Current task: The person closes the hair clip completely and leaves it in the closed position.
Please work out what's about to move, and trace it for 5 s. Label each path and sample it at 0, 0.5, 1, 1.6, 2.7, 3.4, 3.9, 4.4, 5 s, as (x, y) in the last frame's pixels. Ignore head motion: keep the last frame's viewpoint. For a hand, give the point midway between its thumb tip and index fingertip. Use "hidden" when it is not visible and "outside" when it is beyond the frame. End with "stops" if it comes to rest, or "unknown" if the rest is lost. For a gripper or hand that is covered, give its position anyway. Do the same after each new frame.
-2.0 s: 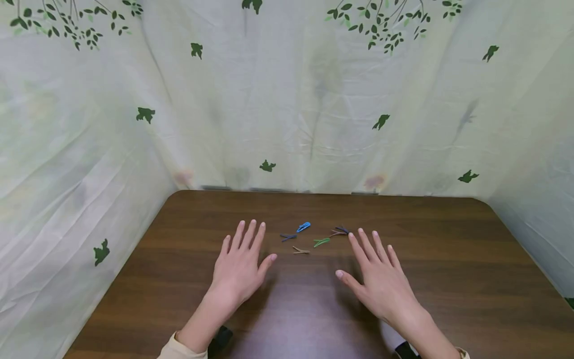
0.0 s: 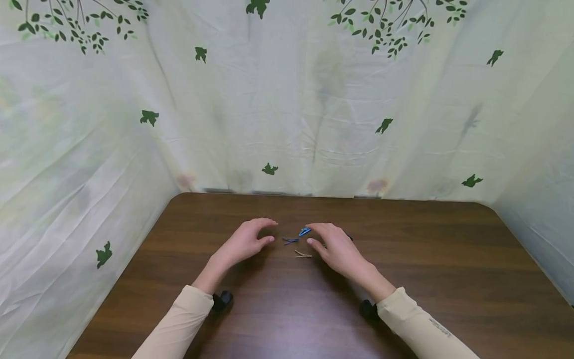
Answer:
blue snap hair clip: (291, 240) (291, 240) (291, 240) (291, 241) (291, 241) (298, 234) (307, 235) (315, 241) (320, 252)
left hand: (268, 231) (269, 235) (267, 237) (270, 239) (270, 239) (273, 234) (278, 234) (282, 243) (288, 255)
right hand: (298, 234) (290, 237) (287, 238) (285, 240) (286, 241) (293, 236) (303, 237) (311, 243) (317, 254)

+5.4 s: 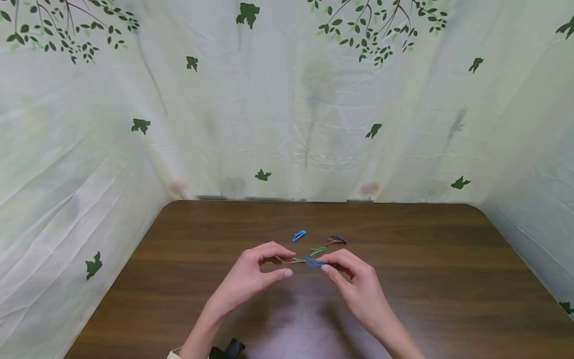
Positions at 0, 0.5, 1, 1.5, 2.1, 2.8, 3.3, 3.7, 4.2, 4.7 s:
blue snap hair clip: (315, 263) (312, 269) (308, 273) (308, 272) (309, 270) (307, 269) (308, 274) (304, 273) (296, 277) (291, 275)
left hand: (286, 265) (295, 271) (300, 274) (299, 274) (299, 273) (298, 274) (294, 277) (289, 275) (280, 277) (275, 275)
right hand: (312, 264) (309, 270) (305, 274) (305, 272) (305, 272) (305, 270) (303, 276) (298, 277) (292, 281) (287, 278)

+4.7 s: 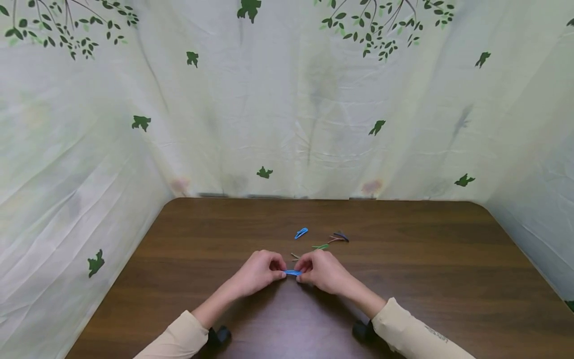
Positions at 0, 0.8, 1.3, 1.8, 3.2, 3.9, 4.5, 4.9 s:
white snap hair clip: (296, 257) (296, 257) (296, 257) (296, 257) (298, 259) (302, 253) (305, 249) (311, 252)
left hand: (277, 273) (276, 275) (273, 272) (274, 262) (277, 257) (280, 253) (284, 246) (289, 250)
right hand: (289, 276) (287, 277) (292, 276) (302, 263) (294, 259) (297, 254) (303, 250) (308, 252)

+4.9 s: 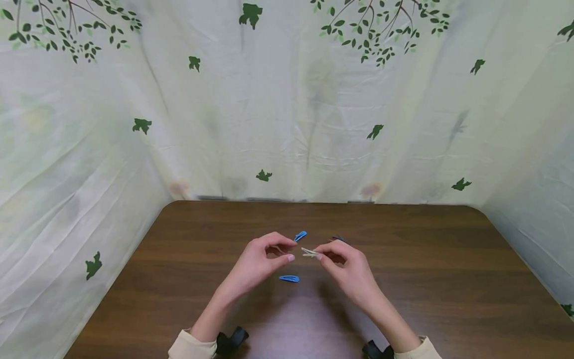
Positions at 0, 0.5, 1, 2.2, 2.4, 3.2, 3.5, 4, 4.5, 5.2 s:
white snap hair clip: (310, 253) (313, 266) (312, 271) (307, 277) (308, 277) (308, 274) (307, 274) (306, 274) (307, 277) (309, 279)
left hand: (288, 253) (290, 271) (292, 273) (298, 282) stops
right hand: (307, 255) (312, 267) (311, 272) (305, 278) (305, 277) (305, 275) (306, 275) (305, 275) (303, 278) (304, 281)

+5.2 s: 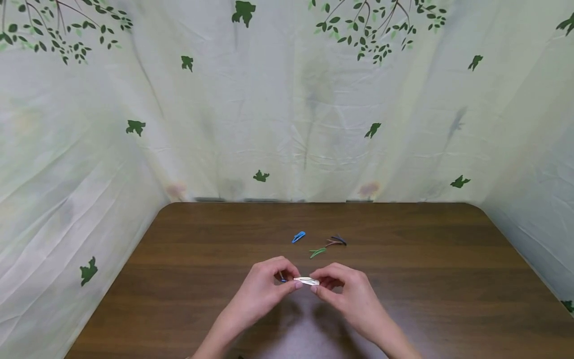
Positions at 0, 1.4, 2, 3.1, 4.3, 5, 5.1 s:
left hand: (293, 283) (298, 278) (298, 280) (297, 282) (290, 261) (293, 257) (293, 257)
right hand: (302, 284) (310, 279) (310, 280) (308, 283) (317, 262) (316, 252) (315, 252)

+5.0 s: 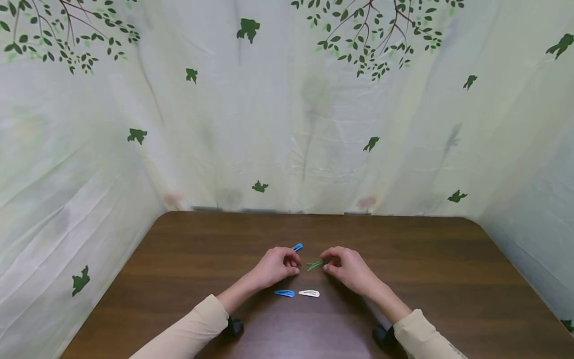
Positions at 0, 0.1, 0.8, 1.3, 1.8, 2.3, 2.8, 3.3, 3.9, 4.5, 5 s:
green snap hair clip: (316, 264) (316, 264) (314, 265) (316, 268) (316, 264) (316, 260) (316, 261) (320, 272) (317, 283) (309, 288) (310, 288)
left hand: (291, 268) (291, 268) (292, 269) (290, 269) (290, 267) (289, 261) (289, 262) (287, 274) (295, 287) stops
right hand: (315, 263) (313, 264) (309, 267) (310, 267) (312, 264) (311, 261) (313, 261) (318, 273) (315, 285) (306, 291) (307, 291)

